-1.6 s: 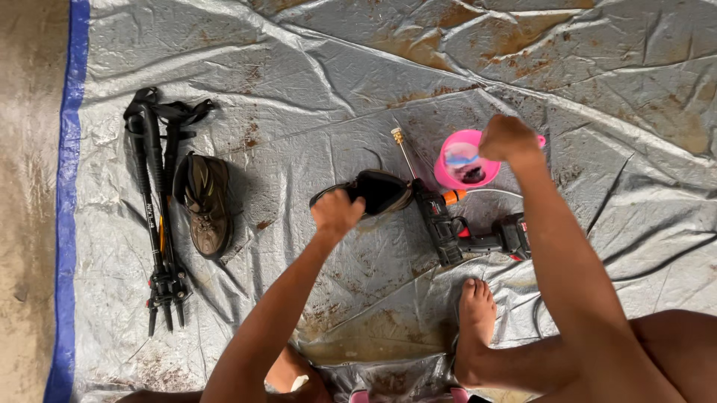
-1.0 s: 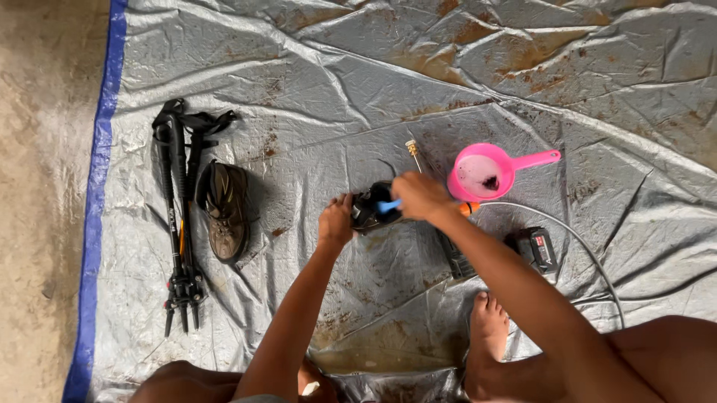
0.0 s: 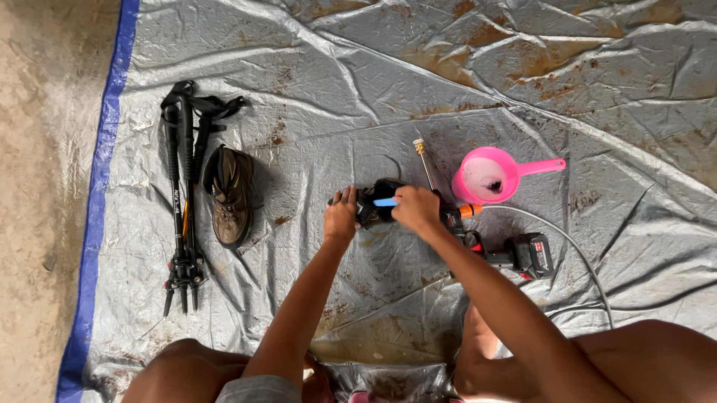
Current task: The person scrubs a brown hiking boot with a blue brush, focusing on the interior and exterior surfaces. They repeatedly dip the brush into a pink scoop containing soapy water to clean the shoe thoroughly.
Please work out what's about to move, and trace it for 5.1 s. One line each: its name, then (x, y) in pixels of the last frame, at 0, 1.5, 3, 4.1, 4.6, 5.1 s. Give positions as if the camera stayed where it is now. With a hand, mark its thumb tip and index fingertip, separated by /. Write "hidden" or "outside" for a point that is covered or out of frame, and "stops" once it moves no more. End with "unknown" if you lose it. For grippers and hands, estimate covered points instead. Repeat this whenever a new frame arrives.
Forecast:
blue scrub brush: (387, 203) (404, 194) (387, 200) (399, 195) (395, 197) (386, 200)
right hand: (393, 199)/(395, 202) (420, 182)/(428, 188) (387, 194)/(395, 193) (407, 185)/(415, 190) (396, 190)/(410, 193) (390, 194)/(393, 193)

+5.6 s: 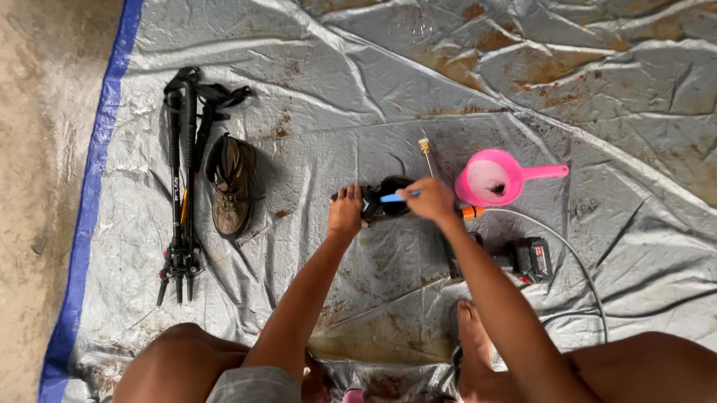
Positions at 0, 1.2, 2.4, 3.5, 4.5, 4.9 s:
right hand: (402, 192)/(404, 192) (390, 195)/(395, 191) (388, 197)/(394, 195) (420, 178)/(430, 176) (389, 192)/(397, 192) (395, 189)/(405, 191)

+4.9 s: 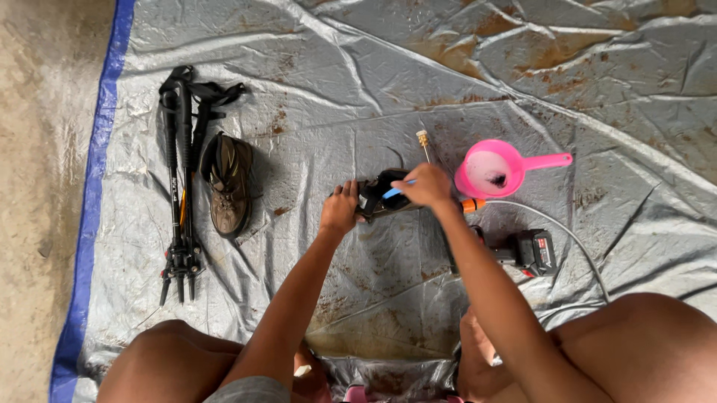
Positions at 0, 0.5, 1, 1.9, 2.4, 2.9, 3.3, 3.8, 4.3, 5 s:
brown hiking boot: (378, 196) (378, 196) (379, 196) (380, 195) (376, 196) (380, 193) (382, 186) stops
blue scrub brush: (395, 190) (391, 191) (402, 191) (403, 184) (387, 188) (380, 194) (382, 179) (383, 185) (382, 175) (382, 178)
left hand: (364, 222)/(353, 180) (364, 222)/(353, 180) (362, 221)/(354, 181) (364, 221)/(354, 181) (364, 221)/(352, 181) (366, 221)/(349, 184) (402, 218)/(360, 184) (393, 226)/(364, 173) (399, 235)/(368, 180) (398, 235)/(370, 183)
right hand: (392, 183)/(402, 185) (388, 188)/(392, 190) (410, 181)/(413, 187) (415, 174)/(423, 174) (387, 183)/(389, 182) (376, 190)/(383, 188) (390, 171)/(400, 179) (385, 207)/(390, 203) (388, 189)/(391, 180) (390, 192)/(392, 193)

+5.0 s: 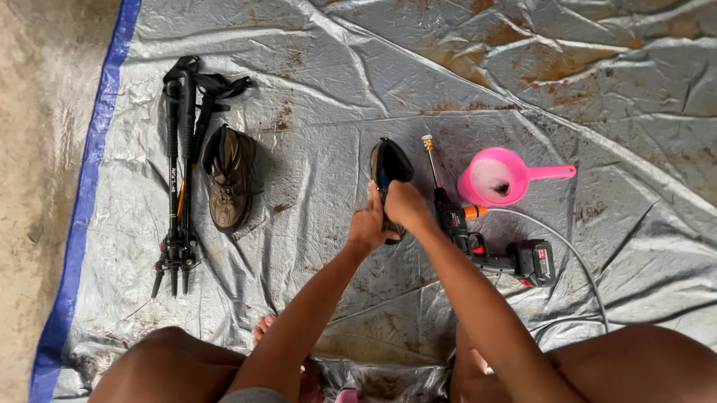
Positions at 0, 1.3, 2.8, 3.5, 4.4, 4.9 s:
blue scrub brush: (387, 180) (392, 165) (394, 167) hidden (391, 170) (389, 172)
left hand: (399, 239)/(374, 185) (398, 242)/(375, 187) (399, 240)/(374, 186) (400, 237)/(381, 199) (395, 236)/(377, 183) (401, 237)/(385, 193)
right hand: (394, 195)/(395, 196) (396, 181)/(397, 181) (397, 182)/(401, 179) (376, 190)/(384, 194) (391, 192)/(396, 191) (379, 199)/(388, 203)

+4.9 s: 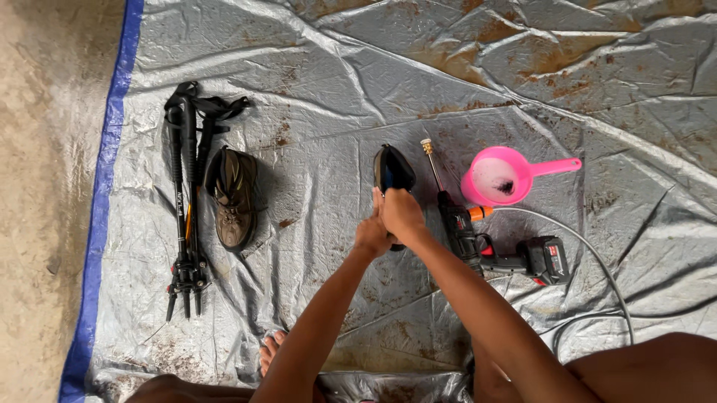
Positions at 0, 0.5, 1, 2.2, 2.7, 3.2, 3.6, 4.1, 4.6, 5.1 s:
blue scrub brush: (389, 179) (397, 179) (405, 179) (401, 181) (391, 180) (391, 179) (393, 176) (392, 188) hidden hidden
right hand: (380, 207)/(390, 210) (395, 190)/(399, 191) (424, 182)/(424, 191) (415, 195)/(414, 194) (385, 199)/(392, 202) (391, 195)/(395, 201) (384, 200)/(389, 205) (383, 207)/(381, 207) (396, 198)/(400, 196) (389, 195)/(395, 196)

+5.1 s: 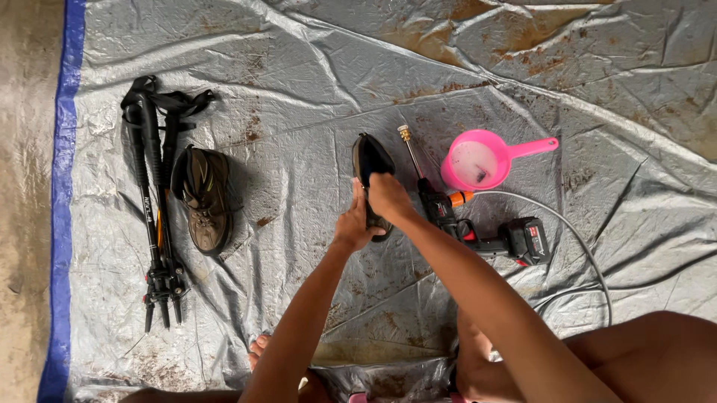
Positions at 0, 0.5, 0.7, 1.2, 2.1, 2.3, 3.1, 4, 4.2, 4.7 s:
left hand: (389, 234)/(361, 183) (387, 233)/(361, 182) (390, 235)/(365, 186) (381, 230)/(361, 180) (386, 232)/(361, 180) (387, 230)/(362, 177) (385, 230)/(360, 179) (382, 229)/(369, 186) (390, 234)/(367, 188) (399, 219)/(356, 183)
right hand: (368, 188)/(375, 188) (373, 197)/(379, 199) (364, 190)/(372, 190) (380, 190)/(380, 177) (383, 178)/(385, 178) (378, 192)/(393, 178) (378, 192)/(377, 185) (365, 190)/(369, 196) (372, 190)/(376, 196) (363, 189)/(371, 185)

